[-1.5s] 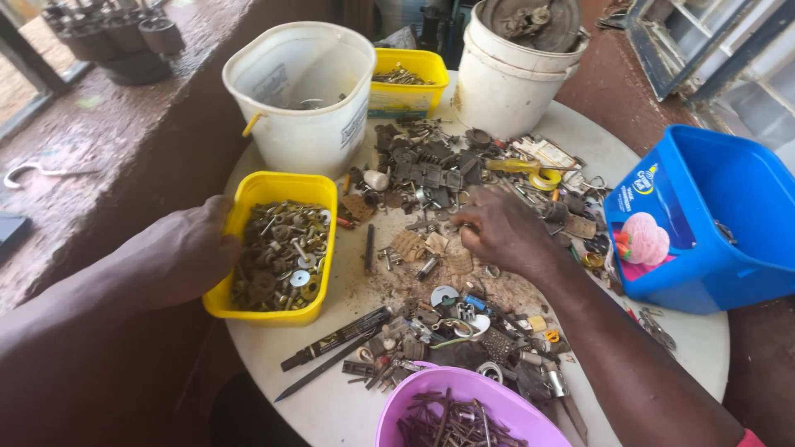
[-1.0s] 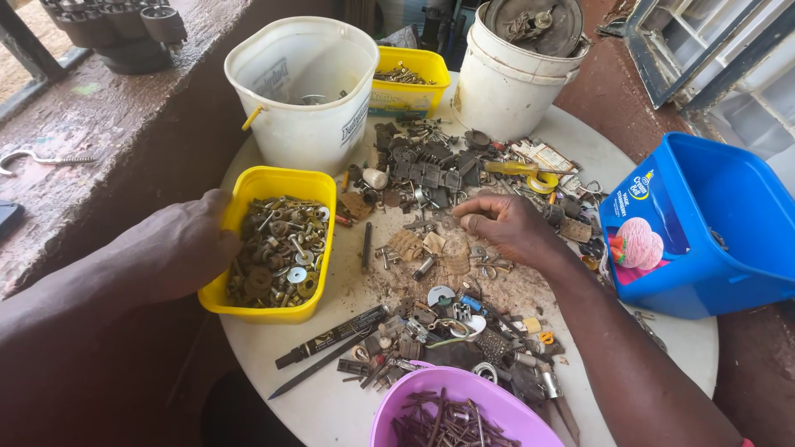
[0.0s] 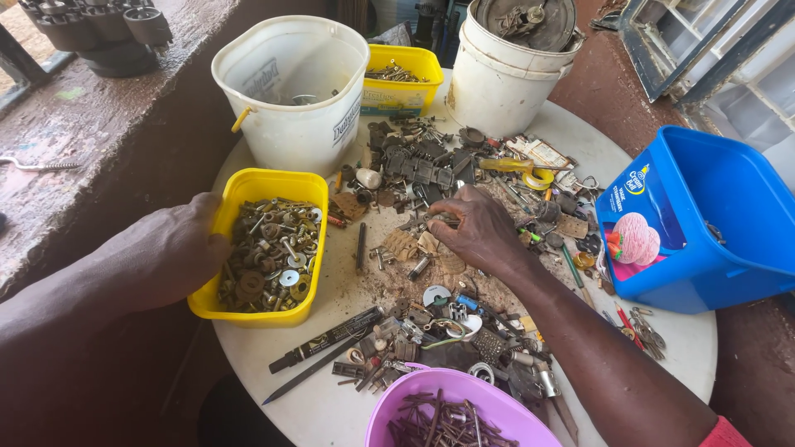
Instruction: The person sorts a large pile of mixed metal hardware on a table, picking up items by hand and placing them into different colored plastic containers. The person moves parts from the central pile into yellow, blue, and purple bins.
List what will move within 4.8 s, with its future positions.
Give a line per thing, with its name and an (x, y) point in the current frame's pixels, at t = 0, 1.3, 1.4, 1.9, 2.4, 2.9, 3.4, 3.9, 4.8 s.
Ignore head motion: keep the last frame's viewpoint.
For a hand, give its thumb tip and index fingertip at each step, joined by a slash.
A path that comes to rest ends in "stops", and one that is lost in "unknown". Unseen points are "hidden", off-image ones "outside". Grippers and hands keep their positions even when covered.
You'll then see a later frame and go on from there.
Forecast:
small silver key: (437, 219) (665, 325) (648, 320) stops
thin metal wire clip: hidden hidden hidden hidden (490, 263) (665, 167) hidden hidden hidden
left hand: (218, 239)/(213, 224) (208, 231)/(211, 207) (206, 233)/(208, 213) (222, 240)/(217, 220) (222, 239)/(218, 215) (222, 242)/(217, 223) (225, 241)/(220, 221) (225, 244)/(221, 213) (223, 241)/(216, 218)
right hand: (433, 225)/(432, 215) (665, 315)/(660, 304) (666, 311)/(655, 301) (683, 314)/(674, 302) (506, 263)/(493, 261) (669, 172)/(672, 169) (519, 253)/(509, 252) (521, 234)/(508, 221) (505, 246)/(494, 248)

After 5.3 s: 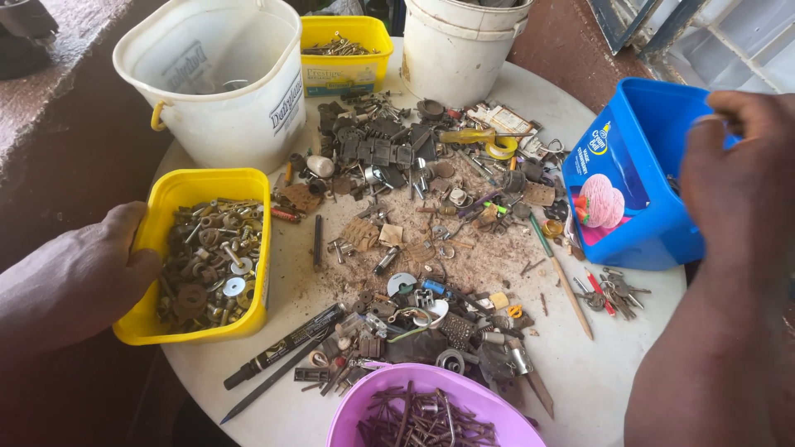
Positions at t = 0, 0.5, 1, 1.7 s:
left hand: (148, 252)/(142, 238) (149, 252)/(143, 229) (145, 254)/(140, 222) (145, 251)/(142, 214)
right hand: (721, 109)/(712, 91) (511, 230)/(492, 233) (500, 215)/(493, 214) (489, 212)/(477, 206)

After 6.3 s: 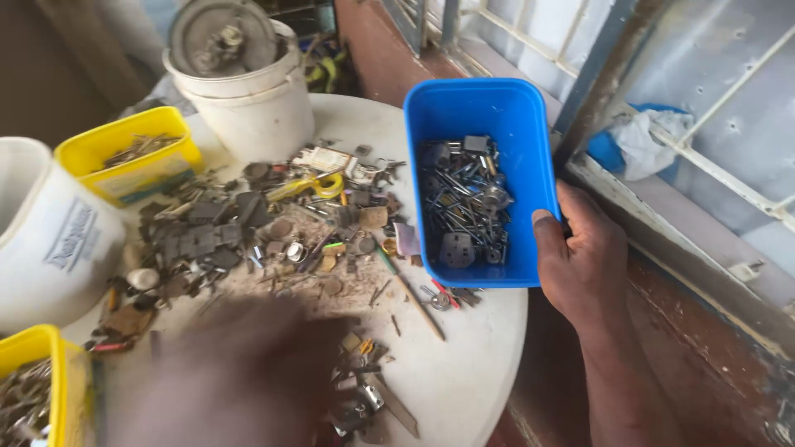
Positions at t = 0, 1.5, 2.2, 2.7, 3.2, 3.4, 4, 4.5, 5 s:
blue plastic ice cream tub: (478, 183) (463, 166) (460, 168) (452, 173) stops
long steel nail: hidden (485, 168) (159, 340) (95, 428) outside hidden hidden hidden hidden
right hand: (541, 206)/(535, 171) (521, 181)/(515, 156) (518, 164)/(520, 145) (515, 137)/(515, 127) (267, 302)/(267, 294) (284, 263)/(281, 264) (306, 281)/(311, 290) (291, 281)/(283, 278) (282, 270)/(277, 265)

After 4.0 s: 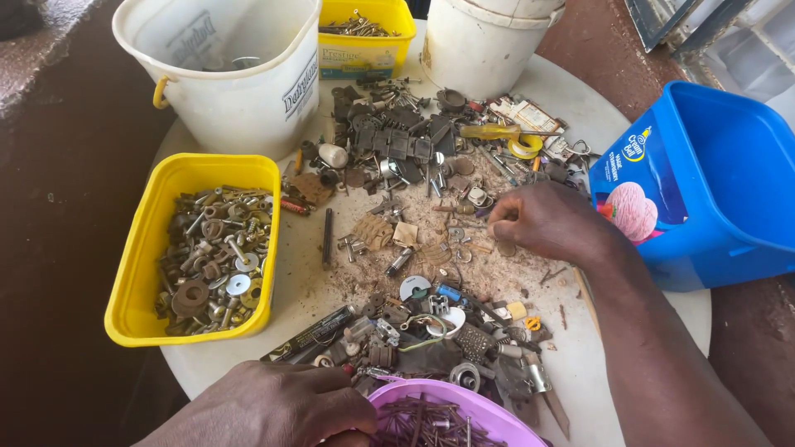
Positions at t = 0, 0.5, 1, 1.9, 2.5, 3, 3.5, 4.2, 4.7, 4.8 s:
short silver nail: hidden hidden hidden hidden hidden (505, 198) (451, 323) hidden hidden hidden
left hand: (372, 441)/(360, 434) (374, 440)/(353, 441) (366, 441)/(390, 387) (365, 437)/(387, 389) (360, 435)/(383, 381) (363, 431)/(385, 389) (358, 433)/(385, 391) (357, 431)/(382, 386) stops
right hand: (500, 234)/(496, 245) (482, 228)/(472, 220) (477, 212)/(468, 205) (480, 210)/(475, 205) (503, 201)/(489, 185) (510, 193)/(487, 190) (458, 315)/(453, 316) (508, 200)/(486, 196) (495, 227)/(485, 218) (493, 224)/(484, 220)

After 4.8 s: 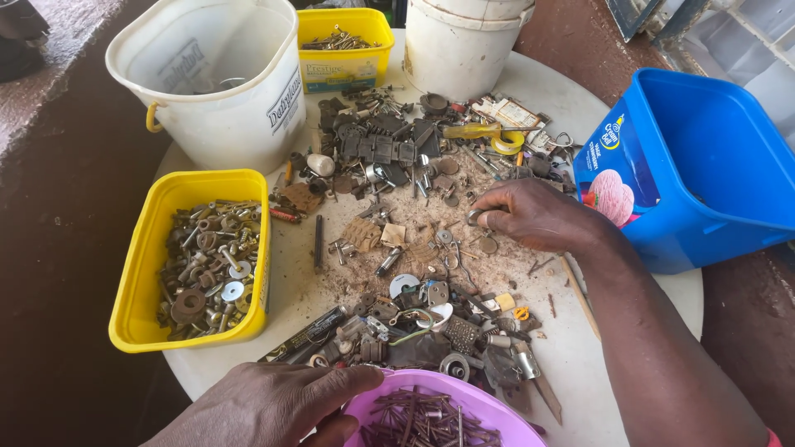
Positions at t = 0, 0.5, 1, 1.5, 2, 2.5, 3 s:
small metal fitting: (476, 216) (492, 195) (527, 141) hidden hidden hidden hidden
short metal bolt: hidden hidden hidden hidden hidden (493, 189) (376, 198)
right hand: (480, 219)/(473, 216) (492, 194)/(478, 190) (532, 140)/(526, 148) (717, 89)/(762, 77) (479, 187)/(467, 182) (492, 190)/(493, 201) (381, 187)/(369, 187)

